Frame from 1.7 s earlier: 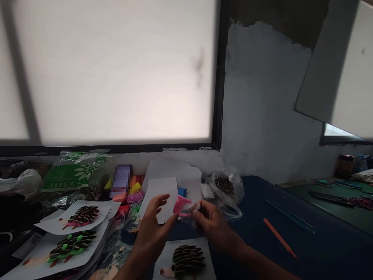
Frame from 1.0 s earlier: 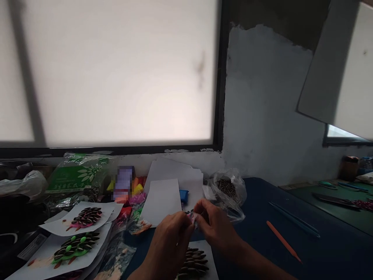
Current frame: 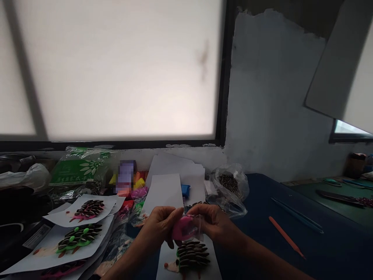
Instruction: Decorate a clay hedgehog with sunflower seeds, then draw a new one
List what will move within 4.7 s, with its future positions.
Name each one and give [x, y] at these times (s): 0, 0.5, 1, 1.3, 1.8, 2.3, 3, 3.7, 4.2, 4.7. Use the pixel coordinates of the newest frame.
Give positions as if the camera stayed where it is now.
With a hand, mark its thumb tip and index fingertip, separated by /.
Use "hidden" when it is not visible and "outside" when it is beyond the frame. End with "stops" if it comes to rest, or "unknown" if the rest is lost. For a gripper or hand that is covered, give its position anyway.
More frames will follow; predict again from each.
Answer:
pink clay in clear plastic bag: [186, 228] [188, 233] [184, 224] [183, 225] [183, 230] [182, 229] [182, 227] [180, 223] [162, 221] [166, 236]
left hand: [187, 205]/[184, 227] [191, 213]/[184, 232] [184, 205]/[182, 219] [187, 211]/[186, 222] [189, 214]/[182, 226] [191, 219]/[185, 227] [190, 220]/[183, 224] [189, 224]/[181, 219] [168, 215]/[172, 204] [184, 213]/[187, 218]
right hand: [189, 217]/[186, 226] [186, 225]/[190, 232] [193, 214]/[203, 218] [189, 216]/[185, 226] [187, 218]/[183, 225] [185, 222]/[179, 223] [190, 223]/[186, 228] [190, 228]/[191, 234] [194, 217]/[194, 223] [188, 218]/[184, 217]

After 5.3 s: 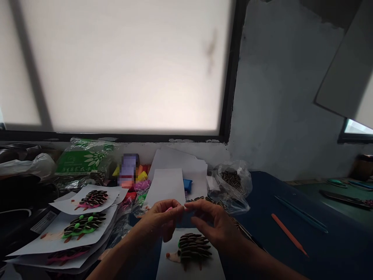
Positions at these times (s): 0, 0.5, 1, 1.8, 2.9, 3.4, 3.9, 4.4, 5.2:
pink clay in clear plastic bag: [168, 222] [175, 234] [173, 232] [167, 237] hidden hidden hidden hidden hidden
small pink clay ball: [185, 208] hidden hidden hidden hidden [188, 235] stops
left hand: [187, 205]/[181, 218] [190, 203]/[194, 220] [190, 202]/[196, 222] [196, 217]/[189, 224] [169, 234]/[176, 232] stops
right hand: [189, 219]/[183, 209] [186, 224]/[185, 200] [188, 218]/[187, 195] [188, 226]/[186, 206] [191, 230]/[187, 233] [192, 234]/[189, 237] [191, 230]/[188, 238] [192, 228]/[189, 234] [182, 226]/[180, 228]

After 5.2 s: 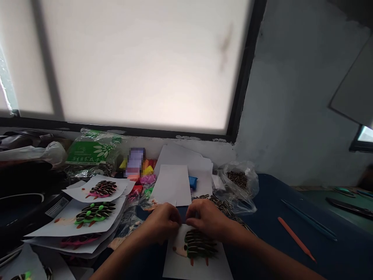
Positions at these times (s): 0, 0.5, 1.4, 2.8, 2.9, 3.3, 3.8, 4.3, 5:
pink clay in clear plastic bag: hidden hidden [189, 216] [192, 207] [192, 210] [192, 211] [192, 210] [168, 209] hidden
left hand: [176, 228]/[182, 227] [176, 228]/[181, 228] [199, 198]/[198, 201] [200, 212]/[197, 207] [201, 214]/[196, 211] [201, 211]/[192, 211] [201, 216]/[193, 211] [166, 209]/[165, 209] [211, 203]/[217, 207]
right hand: [188, 222]/[186, 224] [195, 228]/[193, 234] [191, 222]/[195, 233] [199, 213]/[193, 214] [197, 216]/[193, 218] [197, 217]/[198, 225] [201, 217]/[201, 225] [206, 209]/[202, 215] [201, 210]/[195, 208]

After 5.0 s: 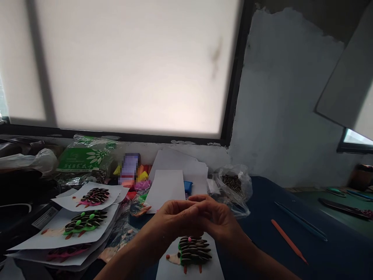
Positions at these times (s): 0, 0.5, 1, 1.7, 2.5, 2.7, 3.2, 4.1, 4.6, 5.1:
small pink clay ball: [195, 211] [195, 205] hidden hidden hidden [193, 223] [194, 221] [196, 218] [198, 216] [201, 215]
left hand: [202, 207]/[209, 211] [195, 206]/[189, 215] [197, 212]/[200, 211] [184, 205]/[181, 210] [195, 212]/[188, 222] [200, 214]/[196, 229] [198, 217]/[197, 225] [200, 218]/[198, 227] [205, 222]/[195, 230] [185, 212]/[185, 215]
right hand: [192, 215]/[187, 213] [198, 208]/[196, 208] [189, 221]/[189, 205] [181, 246]/[180, 259] [182, 260]/[186, 262] [194, 226]/[195, 230] [196, 222]/[193, 227] [197, 219]/[196, 226] [198, 221]/[194, 228] [206, 213]/[203, 216]

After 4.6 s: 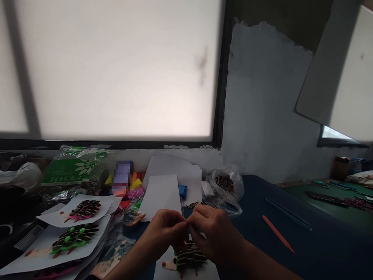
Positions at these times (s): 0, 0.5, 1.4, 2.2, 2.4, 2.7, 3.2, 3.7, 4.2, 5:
small pink clay ball: [192, 219] [194, 217] hidden hidden hidden [203, 212] hidden hidden hidden [195, 231]
left hand: [199, 224]/[190, 233] [179, 216]/[180, 219] [170, 206]/[163, 222] [173, 220]/[170, 231] [170, 220]/[169, 230] [170, 225]/[170, 233] [171, 229]/[169, 238] [171, 227]/[169, 238] [169, 224]/[171, 231] [168, 230]/[170, 238]
right hand: [192, 223]/[189, 231] [199, 215]/[196, 218] [190, 212]/[198, 223] [202, 218]/[201, 227] [201, 218]/[207, 233] [203, 213]/[202, 221] [204, 218]/[209, 234] [201, 223]/[199, 231] [202, 225]/[197, 229] [199, 231]/[192, 233]

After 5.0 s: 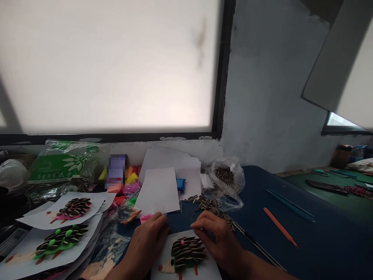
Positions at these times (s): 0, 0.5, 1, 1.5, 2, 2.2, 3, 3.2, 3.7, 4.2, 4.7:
small pink clay ball: [192, 228] [192, 228] [193, 231] [193, 235] [193, 235] [192, 238] stops
left hand: [165, 225]/[167, 233] [165, 223]/[167, 233] [165, 224]/[167, 231] [165, 224]/[167, 233] [165, 224]/[167, 233] [166, 224]/[167, 233] [165, 224]/[167, 233] [165, 223]/[167, 233] [165, 224]/[168, 232] [167, 219]/[169, 227] [175, 203]/[170, 219]
right hand: [196, 228]/[189, 229] [196, 227]/[192, 233] [196, 227]/[198, 238] [195, 233]/[193, 239] [194, 235]/[192, 240] [194, 235]/[192, 241] [194, 238]/[190, 239] [194, 238]/[192, 241] [197, 235]/[191, 240] [201, 227]/[194, 234] [199, 216]/[196, 224]

